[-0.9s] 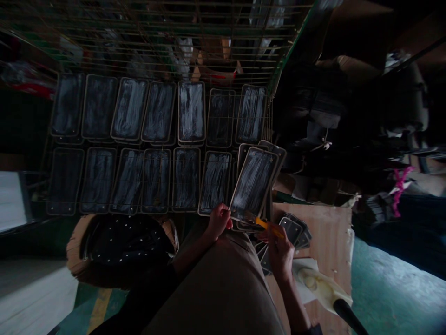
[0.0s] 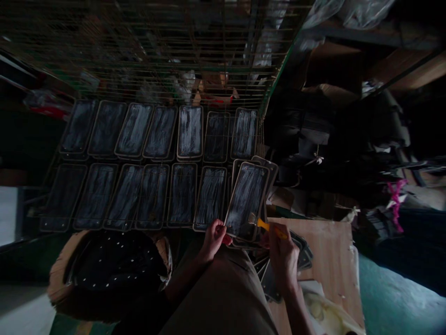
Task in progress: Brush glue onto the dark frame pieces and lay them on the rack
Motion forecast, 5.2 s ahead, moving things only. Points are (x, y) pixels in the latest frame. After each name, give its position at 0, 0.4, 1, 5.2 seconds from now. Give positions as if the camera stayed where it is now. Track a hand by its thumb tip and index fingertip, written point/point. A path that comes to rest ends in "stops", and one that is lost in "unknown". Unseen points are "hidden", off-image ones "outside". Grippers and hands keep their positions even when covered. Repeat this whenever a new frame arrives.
yellow-handled glue brush: (265, 225) (273, 199) (269, 203) (331, 327)
dark rectangular frame piece: (247, 201) (247, 201) (247, 202) (216, 134)
left hand: (228, 225)/(224, 226) (229, 225)/(226, 225) (231, 224)/(226, 225) (225, 205)/(215, 200)
right hand: (270, 232)/(268, 230) (279, 206)/(275, 202) (274, 203)/(271, 202) (341, 333)/(332, 328)

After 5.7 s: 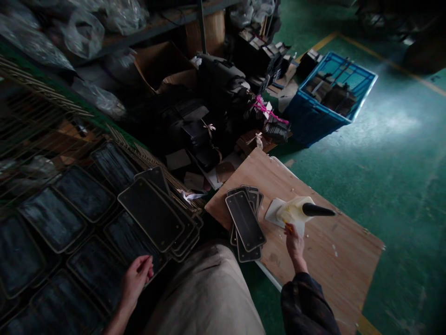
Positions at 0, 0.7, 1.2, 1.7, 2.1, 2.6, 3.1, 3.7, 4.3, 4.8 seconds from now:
yellow-handled glue brush: (289, 226) (295, 228) (295, 232) (241, 222) (163, 206) (106, 197) (123, 208) (113, 213) (141, 246) (96, 205)
dark rectangular frame piece: (151, 214) (151, 214) (151, 214) (151, 214) (150, 216) (142, 218) (142, 217) (140, 216) stops
left hand: (154, 258)/(151, 259) (164, 264)/(163, 265) (164, 263)/(163, 263) (154, 250)/(154, 259) (153, 247)/(151, 255) (141, 252)/(143, 259) (140, 252)/(144, 258) (140, 252)/(144, 259) stops
right hand: (286, 227)/(286, 226) (302, 226)/(302, 227) (306, 232)/(300, 234) unknown

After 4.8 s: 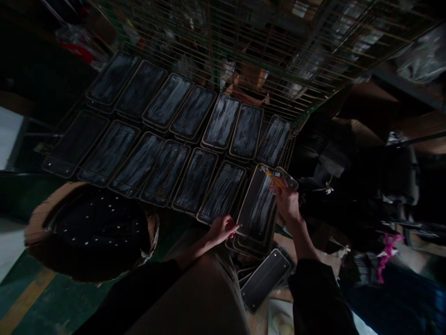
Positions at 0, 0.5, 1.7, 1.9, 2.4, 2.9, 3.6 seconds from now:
yellow-handled glue brush: (274, 179) (257, 231) (287, 204) (280, 230) (283, 211) (278, 181) (261, 197)
right hand: (274, 185)/(271, 177) (265, 236)/(259, 228) (293, 209)/(289, 204) (285, 234)/(282, 228) (288, 219)/(284, 212) (276, 184)/(275, 180) (266, 205)/(262, 199)

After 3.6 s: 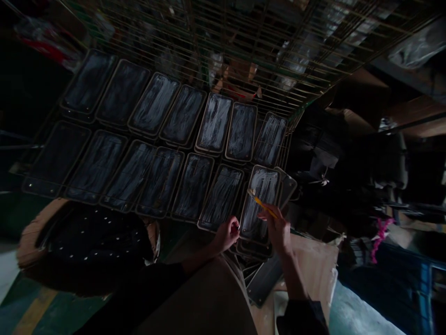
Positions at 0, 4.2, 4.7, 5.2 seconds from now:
yellow-handled glue brush: (261, 204) hidden hidden (255, 257)
dark rectangular frame piece: (260, 204) (32, 148) (49, 150) (47, 154)
left hand: (239, 233)/(238, 228) outside outside unknown

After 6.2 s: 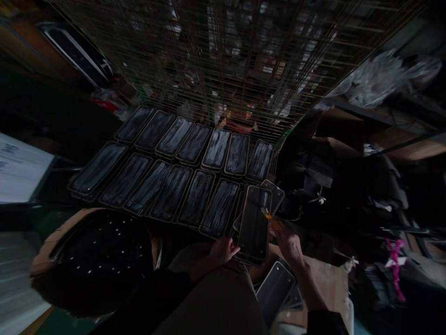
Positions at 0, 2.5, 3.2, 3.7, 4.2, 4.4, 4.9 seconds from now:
yellow-handled glue brush: (272, 221) hidden hidden (275, 258) (277, 205) (272, 205) (266, 248)

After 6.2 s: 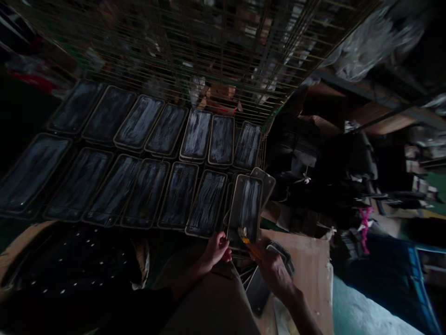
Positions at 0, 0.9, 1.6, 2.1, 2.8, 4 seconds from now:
yellow-handled glue brush: (250, 246) (260, 194) (253, 186) (249, 187) (244, 223) (270, 231)
right hand: (255, 254)/(246, 245) (264, 198)/(259, 193) (254, 192)/(249, 187) (252, 191)/(247, 186) (248, 236)/(241, 227) (276, 239)/(272, 232)

